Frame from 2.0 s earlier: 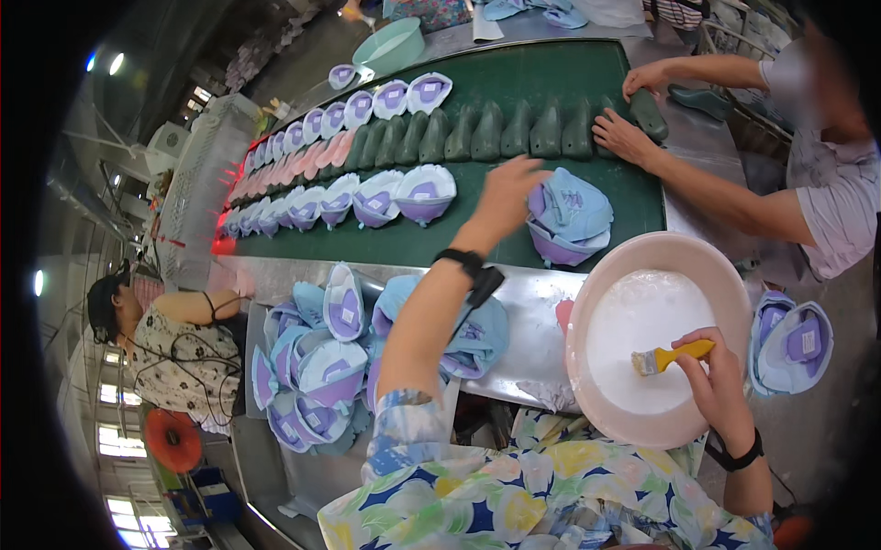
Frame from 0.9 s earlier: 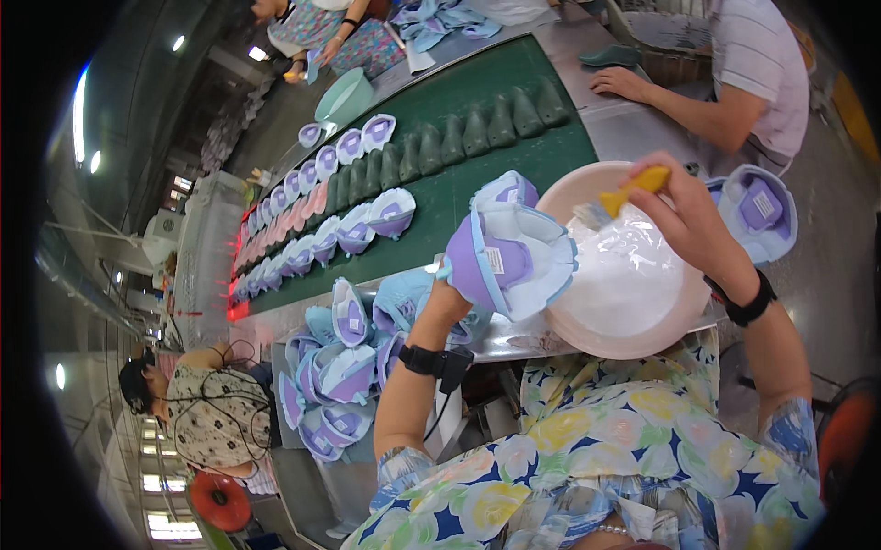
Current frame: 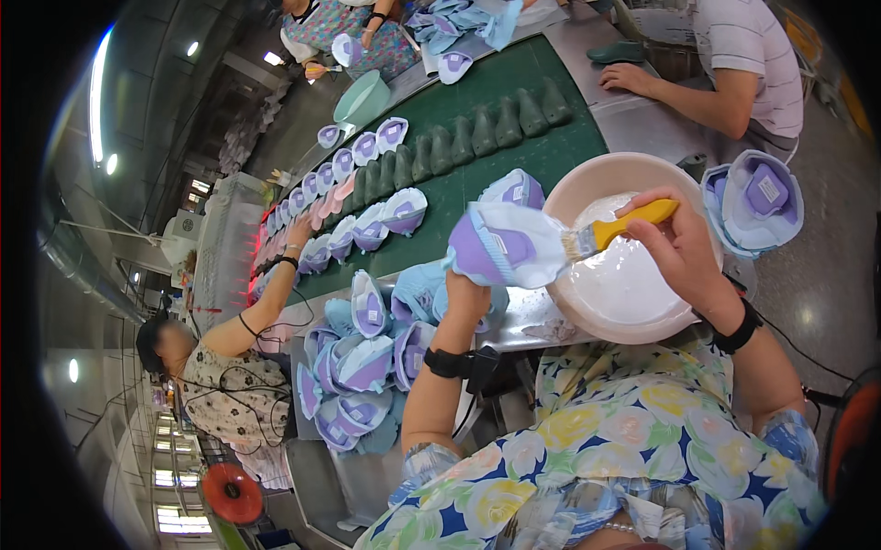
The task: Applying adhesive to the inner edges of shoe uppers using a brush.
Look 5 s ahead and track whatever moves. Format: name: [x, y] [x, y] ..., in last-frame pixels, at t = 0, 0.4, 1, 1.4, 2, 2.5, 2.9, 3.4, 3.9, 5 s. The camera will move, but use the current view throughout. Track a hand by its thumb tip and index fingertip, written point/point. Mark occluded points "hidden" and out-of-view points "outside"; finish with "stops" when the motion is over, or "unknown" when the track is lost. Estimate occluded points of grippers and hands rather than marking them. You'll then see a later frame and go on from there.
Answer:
yellow-handled brush: [615, 228] [556, 286] [626, 245] [605, 240] [648, 227] [620, 248] [609, 258] [633, 261] [665, 220] [643, 219]
blue and purple shoe upper: [507, 245] [557, 316] [544, 282] [544, 271] [435, 193] [428, 197] stops
blue and purple shoe upper: [512, 192] [512, 192] [512, 192] [512, 192] [512, 192] [477, 197] [431, 276] [431, 274] [412, 239] [572, 213]
left hand: [500, 260]/[485, 229] [550, 279]/[574, 279] [515, 254]/[536, 242] [518, 263]/[523, 248] [430, 218]/[418, 208] [522, 220]/[514, 184] [429, 293]/[415, 282] [434, 302]/[450, 292] [404, 251]/[397, 232] [515, 239]/[494, 212]
right hand: [632, 226]/[635, 208] [579, 307]/[572, 290] [625, 244]/[625, 226] [623, 254]/[617, 235] [666, 228]/[661, 213] [630, 242]/[628, 230] [614, 259]/[612, 244] [636, 268]/[633, 251] [666, 230]/[667, 214] [645, 205]/[649, 203]

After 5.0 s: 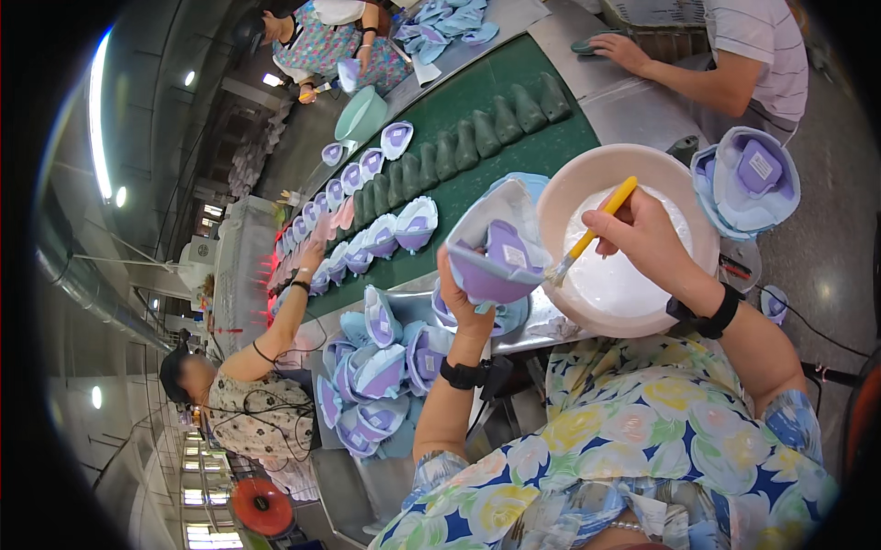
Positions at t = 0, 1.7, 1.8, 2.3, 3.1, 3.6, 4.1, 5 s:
yellow-handled brush: [592, 231] [617, 223] [615, 214] [635, 208] [615, 222] [651, 189] [619, 175] [607, 235]
blue and purple shoe upper: [497, 246] [534, 269] [536, 267] [429, 210] stops
blue and purple shoe upper: [523, 186] [523, 186] [523, 186] [523, 186] [521, 197] [485, 210] [542, 221] [571, 283]
left hand: [477, 262]/[455, 238] [514, 259]/[518, 244] [518, 259]/[521, 243] [431, 225]/[427, 217] [519, 219]/[529, 207] [473, 208]/[473, 195] [537, 250]/[514, 221] [570, 272]/[579, 248]
right hand: [590, 219]/[600, 213] [613, 243]/[610, 223] [611, 235]/[609, 215] [643, 207]/[641, 196] [617, 230]/[621, 221] [655, 193]/[656, 184] [614, 173]/[624, 162] [614, 259]/[609, 235]

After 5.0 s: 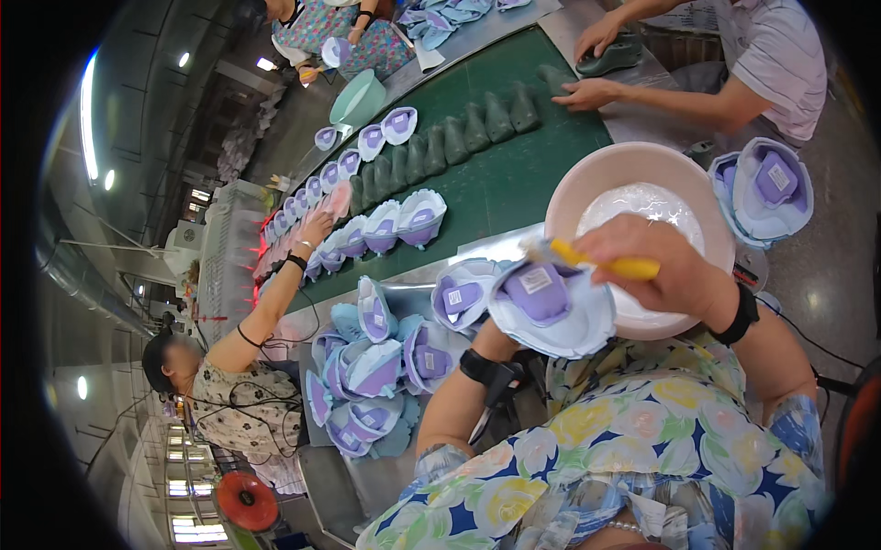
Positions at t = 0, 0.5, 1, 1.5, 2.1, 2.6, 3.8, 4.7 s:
yellow-handled brush: [592, 260] [573, 246] [601, 226] [579, 224] [644, 233] [630, 231] [636, 199] [603, 241]
blue and purple shoe upper: [552, 302] [554, 294] [533, 289] [521, 281] [442, 196] [427, 203] stops
blue and purple shoe upper: [465, 293] [465, 293] [465, 293] [465, 293] [465, 293] [463, 293] [455, 258] [519, 251]
left hand: [551, 283]/[562, 259] [549, 279]/[561, 253] [529, 253]/[547, 240] [506, 242]/[535, 231] [444, 211]/[433, 197] [438, 298]/[431, 279] [451, 267]/[428, 227] [509, 271]/[474, 240]
right hand: [597, 282]/[593, 261] [586, 259]/[578, 243] [603, 236]/[602, 220] [588, 240]/[584, 216] [655, 224]/[653, 215] [631, 229]/[634, 219] [643, 203]/[643, 190] [605, 222]/[611, 225]

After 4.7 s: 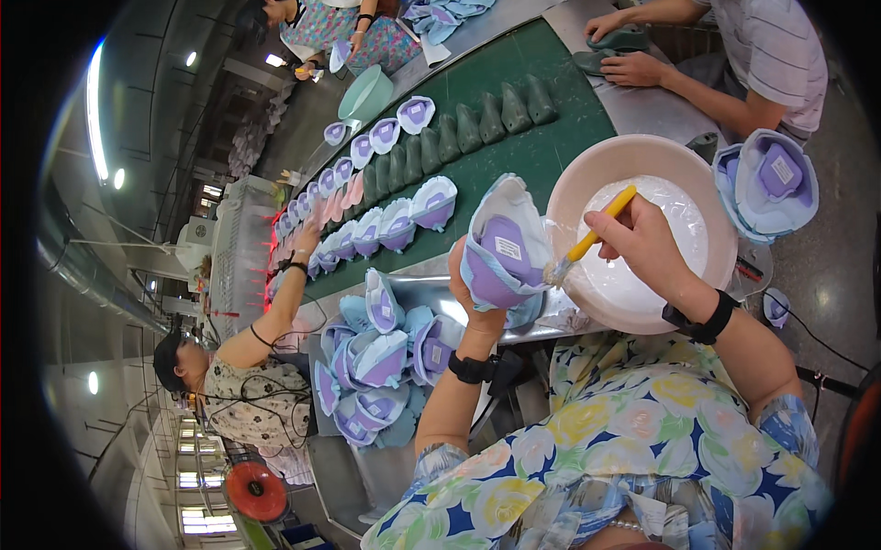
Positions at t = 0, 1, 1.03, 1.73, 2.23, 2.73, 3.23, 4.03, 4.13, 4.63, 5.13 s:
yellow-handled brush: [591, 235] [593, 214] [599, 216] [601, 197] [643, 212] [666, 223] [636, 253] [649, 195] [652, 201] [666, 196] [643, 190]
blue and purple shoe upper: [505, 245] [549, 273] [547, 273] [545, 257] [477, 216] [455, 178] stops
blue and purple shoe upper: [523, 311] [523, 311] [523, 311] [523, 311] [523, 311] [523, 311] [497, 258] [565, 235] [568, 230] [563, 243] [614, 265]
left hand: [502, 264]/[469, 235] [540, 267]/[543, 239] [537, 265]/[541, 238] [517, 248]/[525, 226] [477, 240]/[463, 223] [477, 245]/[488, 217] [490, 277]/[491, 256] [553, 250]/[529, 218] [558, 250]/[532, 217] [550, 250]/[548, 224] [580, 241]/[602, 224]
right hand: [591, 216]/[600, 219] [593, 227]/[593, 211] [600, 227]/[598, 210] [610, 218]/[608, 194] [646, 202]/[650, 194] [670, 214]/[672, 207] [641, 264]/[637, 252] [648, 184]/[658, 182] [649, 189]/[658, 192] [674, 198]/[671, 181] [644, 205]/[642, 185]

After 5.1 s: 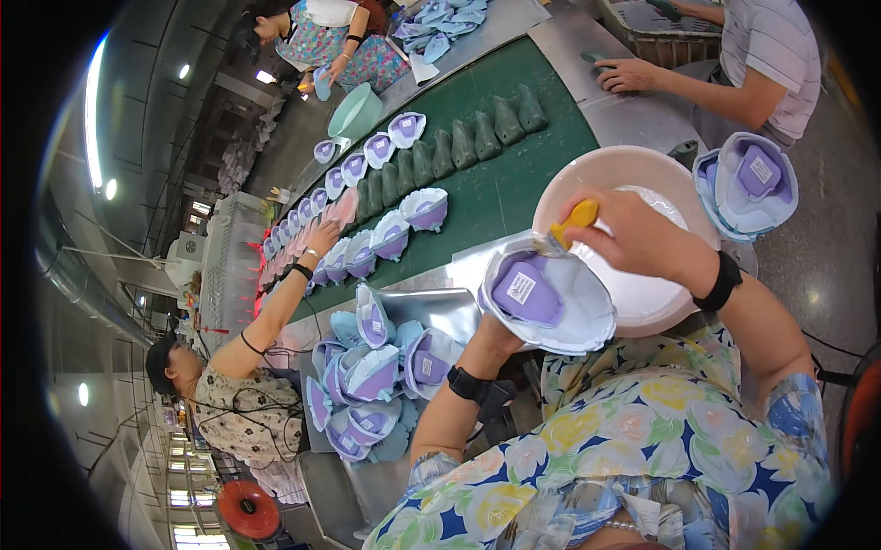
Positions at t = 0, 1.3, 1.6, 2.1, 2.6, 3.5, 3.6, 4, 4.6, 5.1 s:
yellow-handled brush: [571, 225] [643, 230] [644, 240] [592, 233] [598, 276] [618, 172] [625, 179] [605, 223] [592, 232] [624, 216]
blue and purple shoe upper: [548, 296] [458, 213] [445, 201] stops
blue and purple shoe upper: [370, 316] [370, 316] [370, 316] [400, 268] [490, 293] [544, 247] [543, 244] [529, 236] [564, 283] [552, 263]
left hand: [518, 273]/[543, 254] [458, 228]/[452, 219] [430, 230]/[399, 220] [392, 293]/[392, 284] [492, 310]/[500, 285] [511, 244]/[513, 224] [506, 245]/[506, 226] [511, 252]/[493, 228] [546, 253]/[571, 249] [525, 249]/[536, 229]
right hand: [572, 240]/[571, 221] [656, 228]/[651, 216] [658, 235]/[653, 227] [597, 236]/[597, 225] [602, 280]/[599, 268] [617, 177]/[619, 166] [622, 175]/[630, 167] [605, 204]/[613, 209] [597, 250]/[593, 221] [626, 217]/[622, 205]

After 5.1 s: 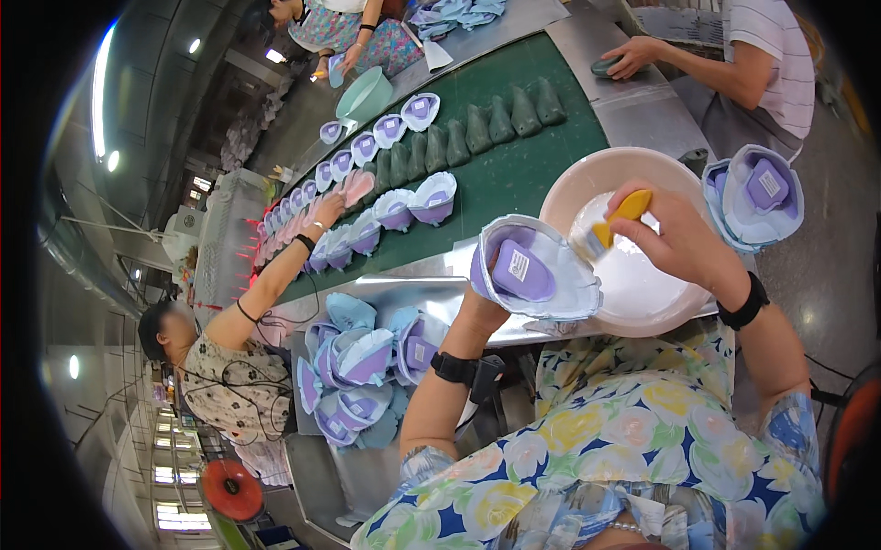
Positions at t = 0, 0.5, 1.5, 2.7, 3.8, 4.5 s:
yellow-handled brush: [611, 225] [633, 222] [635, 232] [630, 236] [607, 229] [582, 230]
blue and purple shoe upper: [534, 268] [487, 230] [453, 186] stops
blue and purple shoe upper: [420, 348] [420, 348] [419, 345] [503, 292] [527, 227] [578, 283]
left hand: [509, 250]/[524, 230] [472, 246]/[469, 228] [417, 319]/[410, 299] [493, 298]/[505, 285] [507, 250]/[479, 223] [544, 249]/[578, 239]
right hand: [613, 227]/[610, 214] [644, 238]/[640, 220] [643, 227]/[641, 219] [634, 241]/[633, 230] [610, 209]/[615, 212] [589, 249]/[586, 223]

